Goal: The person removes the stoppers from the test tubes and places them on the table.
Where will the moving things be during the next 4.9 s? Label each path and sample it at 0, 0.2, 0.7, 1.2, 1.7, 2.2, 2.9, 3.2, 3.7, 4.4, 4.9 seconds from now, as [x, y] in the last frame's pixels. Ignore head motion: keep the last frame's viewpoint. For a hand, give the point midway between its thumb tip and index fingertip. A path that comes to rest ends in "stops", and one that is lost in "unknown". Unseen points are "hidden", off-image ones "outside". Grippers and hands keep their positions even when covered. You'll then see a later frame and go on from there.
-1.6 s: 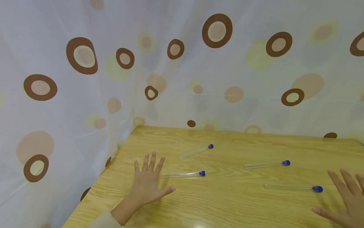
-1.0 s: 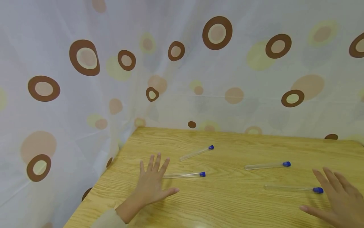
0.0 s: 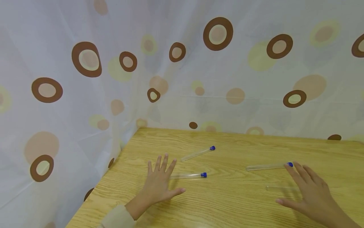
right hand: [282, 176] [278, 176] [265, 174] [251, 171] [234, 170] [218, 174] [211, 173] [211, 171] [209, 172] stops

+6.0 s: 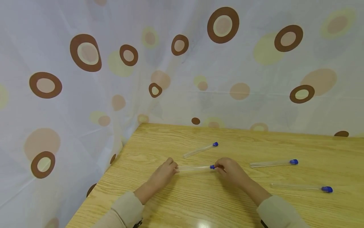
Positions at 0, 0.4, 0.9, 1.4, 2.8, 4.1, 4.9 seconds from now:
clear test tube: [193, 168] [195, 169] [196, 169] [197, 169] [206, 171] [215, 171] [220, 171]
blue stopper: [213, 167] [216, 168] [217, 167] [219, 167] [229, 170] [238, 172] [245, 173]
left hand: [182, 167] [183, 168] [183, 169] [185, 169] [192, 171] [200, 169] [205, 169]
right hand: [218, 167] [220, 167] [219, 167] [221, 168] [230, 170] [239, 172] [245, 173]

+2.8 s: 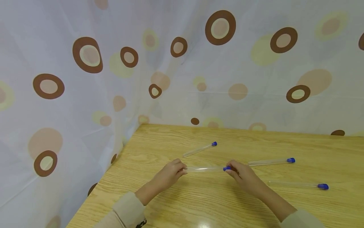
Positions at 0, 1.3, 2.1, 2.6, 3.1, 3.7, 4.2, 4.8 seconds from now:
clear test tube: [205, 169] [213, 169] [219, 170] [222, 170] [225, 170] [227, 171] [230, 171] [232, 171]
blue stopper: [227, 168] [236, 170] [242, 171] [246, 172] [250, 172] [251, 173] [255, 173] [257, 174]
left hand: [191, 169] [198, 167] [204, 167] [207, 168] [210, 168] [212, 168] [214, 169] [216, 169]
right hand: [228, 168] [237, 170] [243, 171] [247, 172] [249, 170] [251, 171] [255, 173] [256, 172]

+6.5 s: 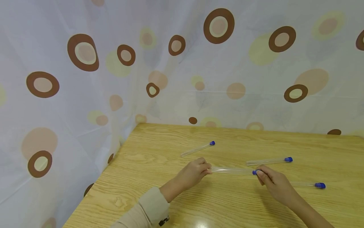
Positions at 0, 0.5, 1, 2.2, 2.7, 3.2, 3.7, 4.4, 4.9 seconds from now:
clear test tube: [231, 171] [231, 172] [231, 170] [231, 172] [229, 171] [229, 172] [228, 173] [226, 176] [224, 177]
blue stopper: [256, 172] [255, 174] [258, 171] [256, 173] [255, 174] [256, 175] [255, 176] [253, 179] [252, 181]
right hand: [258, 172] [258, 175] [258, 173] [260, 175] [258, 173] [256, 172] [255, 174] [253, 179] [252, 181]

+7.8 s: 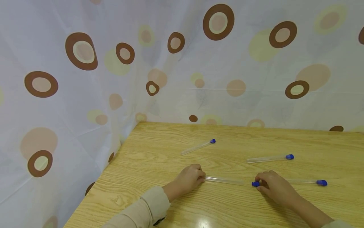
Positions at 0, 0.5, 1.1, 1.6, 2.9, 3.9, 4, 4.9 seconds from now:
left hand: [208, 177] [208, 177] [209, 177] [209, 176] [204, 165] [193, 156] [192, 156] [191, 153]
right hand: [256, 184] [257, 185] [258, 186] [258, 185] [253, 172] [246, 166] [245, 165] [240, 159]

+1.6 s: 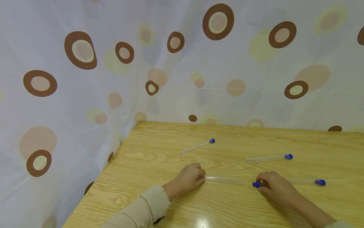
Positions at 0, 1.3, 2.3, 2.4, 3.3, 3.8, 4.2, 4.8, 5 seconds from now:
left hand: [208, 176] [203, 165] [193, 156] [192, 155] [191, 153] stops
right hand: [257, 184] [253, 172] [245, 165] [244, 165] [239, 159] stops

